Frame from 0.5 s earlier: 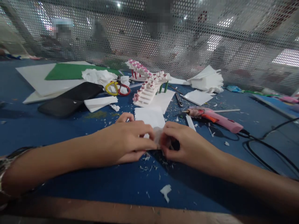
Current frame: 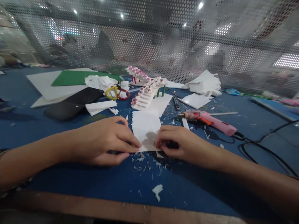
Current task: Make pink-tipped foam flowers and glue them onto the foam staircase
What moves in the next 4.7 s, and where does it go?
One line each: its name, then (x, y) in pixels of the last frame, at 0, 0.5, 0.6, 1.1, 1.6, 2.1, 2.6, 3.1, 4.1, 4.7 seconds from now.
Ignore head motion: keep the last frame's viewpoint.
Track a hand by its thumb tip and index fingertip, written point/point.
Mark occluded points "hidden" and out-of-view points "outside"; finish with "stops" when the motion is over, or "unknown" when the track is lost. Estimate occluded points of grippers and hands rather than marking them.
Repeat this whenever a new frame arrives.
white tissue paper sheet: (146, 129) (150, 128) (152, 124) (151, 124) (152, 124) (150, 124) (154, 97) (166, 88) (174, 84) (174, 83)
left hand: (127, 151)/(139, 159) (146, 156)/(136, 155) (149, 155)/(143, 152) (151, 151)/(146, 153) (150, 146)/(147, 151) (156, 129)/(154, 133) (166, 81)/(166, 85) (172, 59)/(168, 70) (175, 67)/(174, 73) (173, 65)/(172, 70)
right hand: (163, 146)/(157, 151) (160, 150)/(159, 154) (160, 151)/(159, 154) (161, 154)/(159, 154) (161, 153)/(161, 154) (162, 131)/(160, 133) (166, 78)/(166, 73) (170, 67)/(169, 62) (178, 64)/(178, 70) (181, 63)/(179, 68)

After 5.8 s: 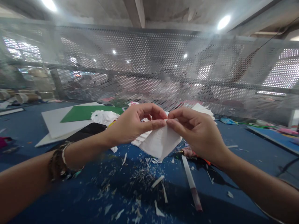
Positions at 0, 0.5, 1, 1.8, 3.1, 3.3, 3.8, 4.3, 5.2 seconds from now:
white tissue paper sheet: (160, 141) (166, 142) (171, 146) (159, 145) (161, 151) (161, 154) (162, 149) (165, 150) (167, 145)
right hand: (166, 121)/(166, 123) (172, 122)/(170, 121) (170, 122)/(169, 121) (172, 122)/(176, 126) (169, 128)/(171, 127) (171, 124)/(170, 126) (169, 124)/(171, 126) (170, 125)/(174, 128) (168, 126)/(165, 121)

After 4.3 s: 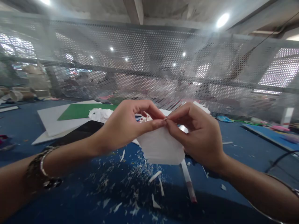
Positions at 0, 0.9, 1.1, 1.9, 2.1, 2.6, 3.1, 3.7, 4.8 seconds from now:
white tissue paper sheet: (161, 145) (163, 141) (163, 138) (161, 135) (165, 137) (162, 138) (160, 140) (164, 143) (159, 142)
left hand: (167, 123)/(165, 121) (162, 115)/(159, 119) (162, 117)/(159, 120) (165, 121)/(163, 121) (167, 125)/(164, 123) (163, 120)/(162, 119) (163, 120)/(161, 119) (163, 120)/(161, 121) (168, 123)/(168, 121)
right hand: (167, 121)/(171, 124) (164, 122)/(162, 117) (166, 122)/(164, 120) (166, 120)/(168, 123) (166, 122)/(169, 125) (166, 121)/(167, 122) (167, 122)/(173, 124) (165, 120)/(167, 119) (167, 122)/(172, 123)

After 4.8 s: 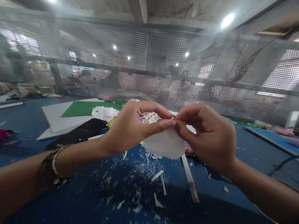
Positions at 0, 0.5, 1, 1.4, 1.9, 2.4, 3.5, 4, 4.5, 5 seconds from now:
white tissue paper sheet: (164, 142) (170, 138) (165, 141) (168, 140) (169, 138) (172, 139) (164, 141) (161, 140) (168, 141) (167, 137)
left hand: (174, 123)/(174, 121) (170, 119)/(169, 118) (168, 115)/(166, 117) (168, 118)/(167, 121) (170, 118)/(171, 121) (172, 123)/(173, 122) (170, 119)/(172, 119) (171, 119)/(169, 119) (175, 123)/(176, 122) (170, 122)/(172, 121)
right hand: (173, 122)/(178, 123) (177, 119)/(179, 117) (170, 123)/(167, 118) (173, 123)/(167, 123) (172, 119)/(171, 121) (171, 120)/(173, 120) (172, 117)/(176, 120) (173, 122)/(178, 124) (174, 123)/(179, 126) (173, 123)/(175, 125)

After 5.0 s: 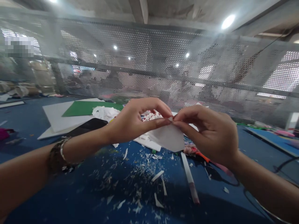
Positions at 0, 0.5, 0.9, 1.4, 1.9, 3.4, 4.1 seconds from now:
left hand: (171, 122)/(173, 121) (168, 116)/(168, 115) (170, 116)/(162, 116) (170, 116)/(163, 118) (168, 119)/(165, 120) (175, 125)/(181, 120) (173, 118)/(175, 116)
right hand: (174, 123)/(176, 125) (171, 125)/(173, 113) (172, 123)/(169, 120) (172, 123)/(167, 118) (174, 121)/(169, 121) (175, 121)/(180, 124) (177, 120)/(181, 121)

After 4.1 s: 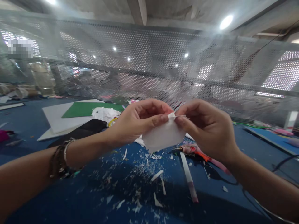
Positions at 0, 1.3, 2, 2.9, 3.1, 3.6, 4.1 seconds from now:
white tissue paper sheet: (164, 134) (157, 121) (164, 130) (171, 120) (165, 132) (171, 140) (181, 134)
left hand: (171, 118)/(172, 116) (170, 122)/(180, 121) (171, 123)/(172, 119) (158, 104)/(155, 109) (163, 108)/(161, 110) (168, 106)/(162, 109) (169, 111)/(163, 111)
right hand: (175, 120)/(178, 121) (175, 121)/(176, 122) (176, 121)/(176, 120) (180, 104)/(168, 108) (162, 127)/(155, 124) (177, 126)/(165, 124) (171, 121)/(160, 135)

